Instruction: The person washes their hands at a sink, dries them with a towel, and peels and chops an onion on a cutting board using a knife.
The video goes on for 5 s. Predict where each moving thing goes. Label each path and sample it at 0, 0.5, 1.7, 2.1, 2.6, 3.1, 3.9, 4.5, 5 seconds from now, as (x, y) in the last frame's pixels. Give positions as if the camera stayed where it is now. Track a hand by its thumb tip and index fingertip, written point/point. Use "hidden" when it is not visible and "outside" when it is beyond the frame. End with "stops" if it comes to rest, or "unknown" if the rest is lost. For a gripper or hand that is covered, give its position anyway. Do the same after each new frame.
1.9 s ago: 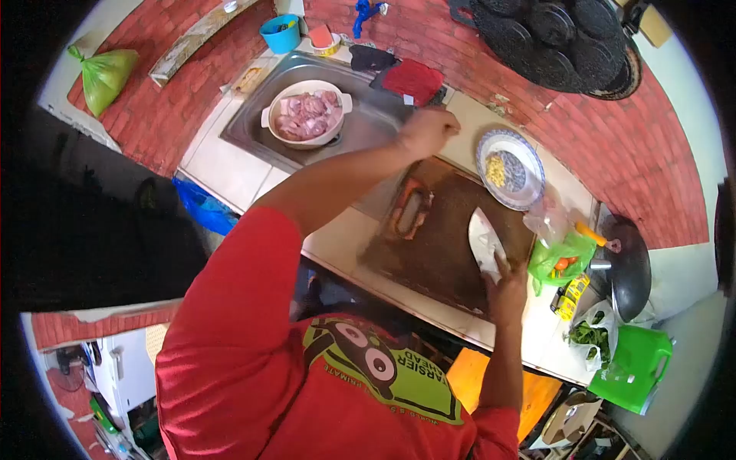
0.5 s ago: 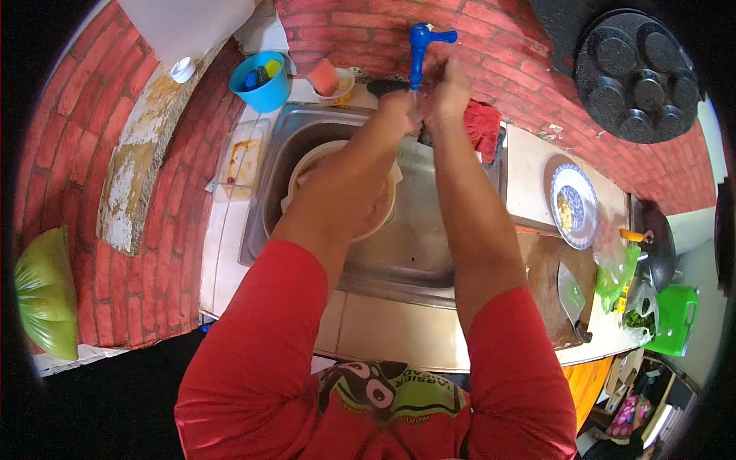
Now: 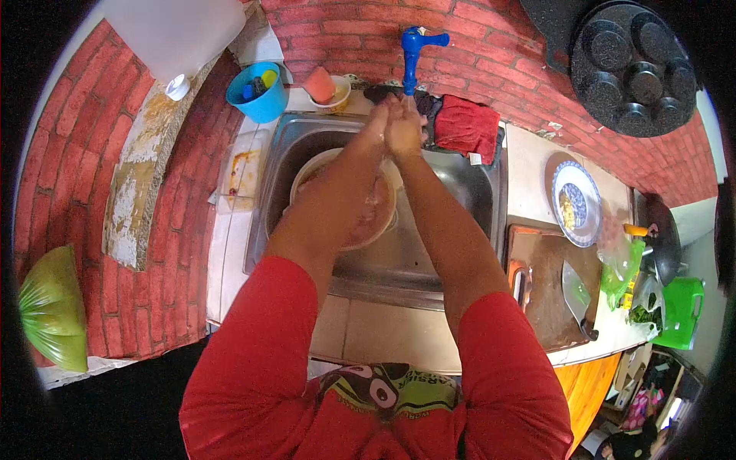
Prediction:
blue faucet handle: (431, 39) (431, 39) (431, 39) (432, 40) (409, 42) (409, 42) (409, 42) (409, 42) hidden
left hand: (409, 101)/(422, 110) (400, 94)/(416, 99) (397, 94)/(403, 91) (400, 100)/(403, 108) (394, 151)/(409, 161) (383, 177)/(401, 175) (357, 292)/(355, 244) (393, 267)/(391, 222) outside
right hand: (388, 100)/(392, 99) (403, 93)/(399, 105) (402, 92)/(398, 94) (440, 47)/(441, 34) (393, 164)/(401, 157) (377, 206)/(384, 202) (359, 309)/(351, 278) (525, 434)/(539, 416) unknown

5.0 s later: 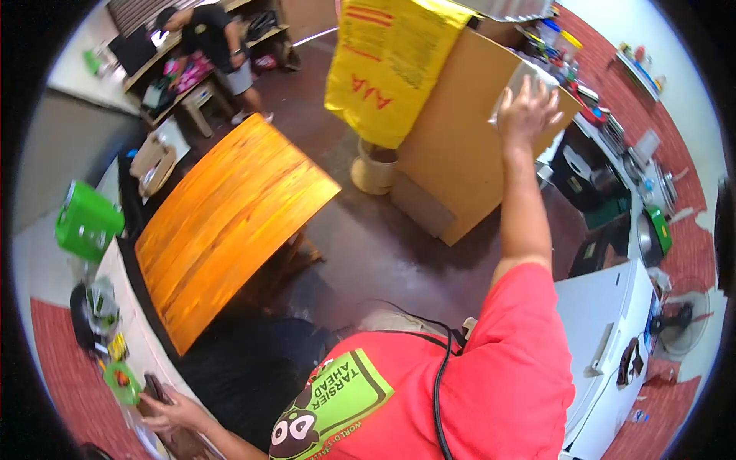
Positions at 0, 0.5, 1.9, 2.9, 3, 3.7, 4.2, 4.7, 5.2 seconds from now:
white towel with blue marks: (508, 98) (529, 93) (619, 309) (647, 247) (648, 249) (630, 248) (587, 304) (476, 371) (455, 335)
right hand: (510, 90)/(529, 78) (554, 78)/(555, 75) (667, 288)/(666, 300) (685, 241)/(685, 242) (690, 245)/(689, 247) (679, 242)/(675, 231) (646, 219)/(637, 207) (600, 207)/(558, 178) (565, 85)/(500, 68)

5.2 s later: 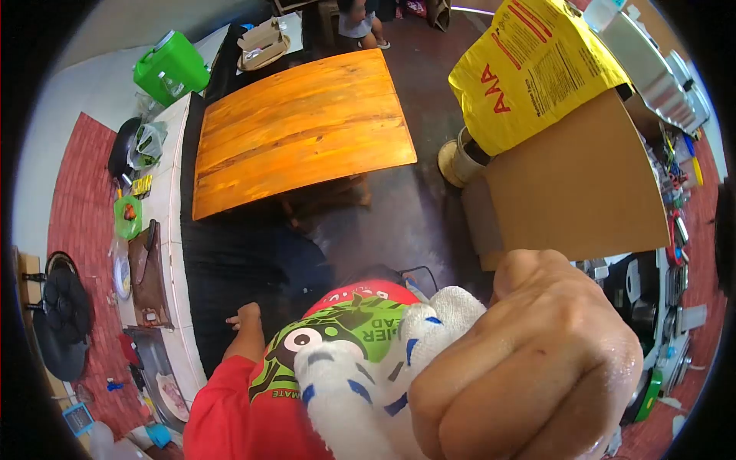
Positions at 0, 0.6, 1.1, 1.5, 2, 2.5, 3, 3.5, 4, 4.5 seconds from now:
white towel with blue marks: (379, 385) (611, 265) (665, 182) (620, 175) (619, 187) hidden hidden hidden hidden hidden
red onion: hidden hidden hidden hidden hidden (129, 215) (129, 215) (121, 216) (113, 218) (104, 219)
left hand: (254, 307)/(243, 313) (285, 322)/(258, 325) (284, 303)/(271, 317) (288, 318)/(278, 327) (256, 328)/(245, 333) (172, 332)/(170, 334) (166, 316)/(154, 312) (149, 304)/(145, 306) (127, 269)/(124, 269) (116, 251)/(114, 252)
right hand: (667, 260)/(618, 177) (708, 221)/(672, 145) (694, 168)/(698, 154) (655, 158)/(655, 164) (502, 125)/(496, 114) (245, 224)/(245, 220) (134, 229)/(134, 229) (127, 223)/(120, 215) (125, 220)/(119, 213) (106, 226)/(104, 221)

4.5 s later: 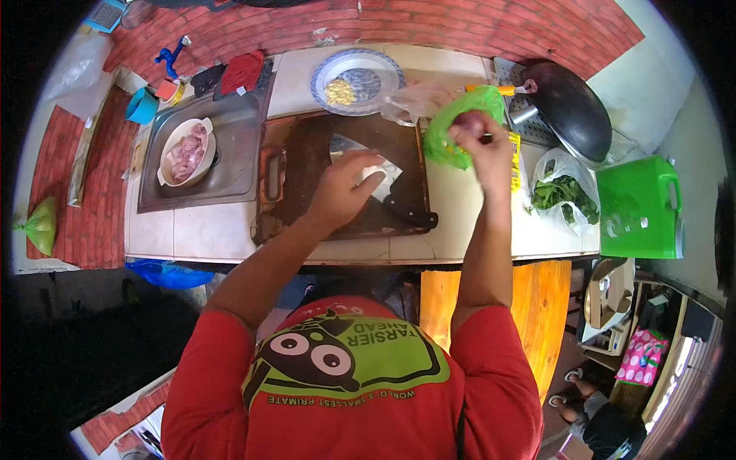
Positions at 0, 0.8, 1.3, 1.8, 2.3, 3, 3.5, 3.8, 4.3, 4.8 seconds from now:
large kitchen knife with dark handle: (385, 184) (372, 173) (385, 182) (336, 181) (275, 203) (270, 221) (265, 214) (266, 202) (265, 212) (265, 196)
red onion: (469, 125) (316, 182) (285, 179) (275, 184) (282, 185) (291, 187) (292, 180) (269, 191) (278, 175) (285, 172)
left hand: (380, 178)/(382, 162) (295, 162)/(321, 168) (263, 168)/(289, 170) (264, 170)/(282, 172) (256, 178)/(271, 186) (279, 182)/(294, 182) (273, 179)/(297, 176) (245, 202)/(261, 180) (261, 182)/(276, 178) (272, 185)/(282, 168)
right hand: (451, 135)/(465, 116) (378, 205)/(386, 179) (386, 213)/(380, 213) (315, 221)/(323, 211) (262, 252)/(301, 207) (274, 262)/(306, 199) (271, 263)/(295, 199) (264, 258)/(297, 195) (272, 260)/(305, 186) (260, 252)/(291, 184)

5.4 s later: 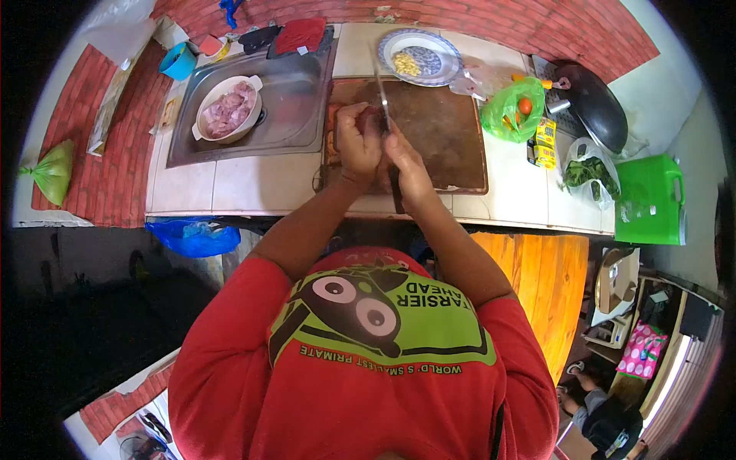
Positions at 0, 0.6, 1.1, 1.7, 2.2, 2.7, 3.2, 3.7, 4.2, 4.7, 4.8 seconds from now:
large kitchen knife with dark handle: (386, 121) (400, 115) (397, 121) (404, 128) (410, 124) (403, 128) (366, 127) (372, 127) (366, 128) (370, 121) (370, 119)
red onion: (370, 122) (369, 126) (377, 140) (367, 147) (363, 154) (361, 136) (367, 133) (375, 130) (383, 127) (375, 131) (374, 132)
left hand: (372, 115)/(363, 106) (361, 120)/(359, 108) (365, 124)/(378, 123) (377, 151)/(376, 132) (367, 162)/(373, 141) (358, 133)/(360, 124) (380, 137)/(381, 122) (380, 135)/(378, 122) (379, 133)/(380, 120) (381, 143)/(376, 117) (381, 141)/(372, 119)
right hand: (389, 137)/(384, 124) (423, 115)/(394, 140) (415, 126)/(394, 157) (429, 126)/(406, 157) (435, 116)/(421, 146) (411, 128)/(404, 148) (375, 158)/(396, 127) (379, 158)/(400, 128) (376, 162)/(398, 126) (371, 156)/(401, 122) (373, 153)/(398, 127)

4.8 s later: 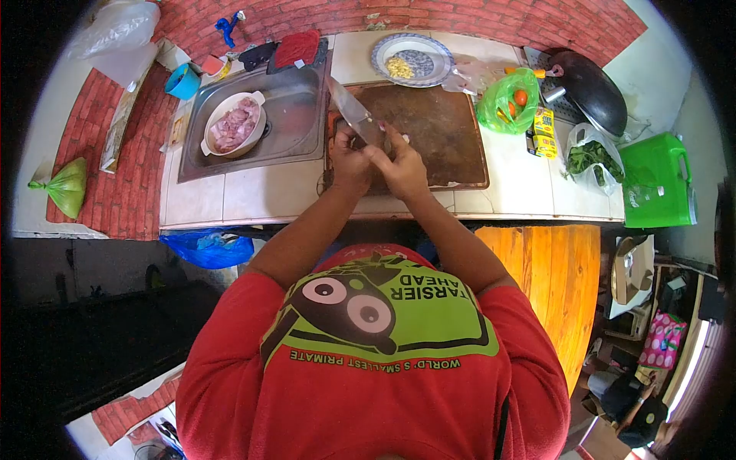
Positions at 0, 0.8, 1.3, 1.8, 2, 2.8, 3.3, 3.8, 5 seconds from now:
large kitchen knife with dark handle: (362, 122) (367, 119) (393, 106) (406, 124) (390, 121) (357, 127) (383, 100) (398, 119) (374, 96)
right hand: (367, 153)/(391, 127) (367, 152)/(388, 130) (407, 117)/(396, 147) (412, 124)/(411, 151) (401, 129)/(398, 146) (368, 157)/(386, 129) (396, 125)/(390, 130) (409, 121)/(407, 149) (390, 122)/(385, 129)

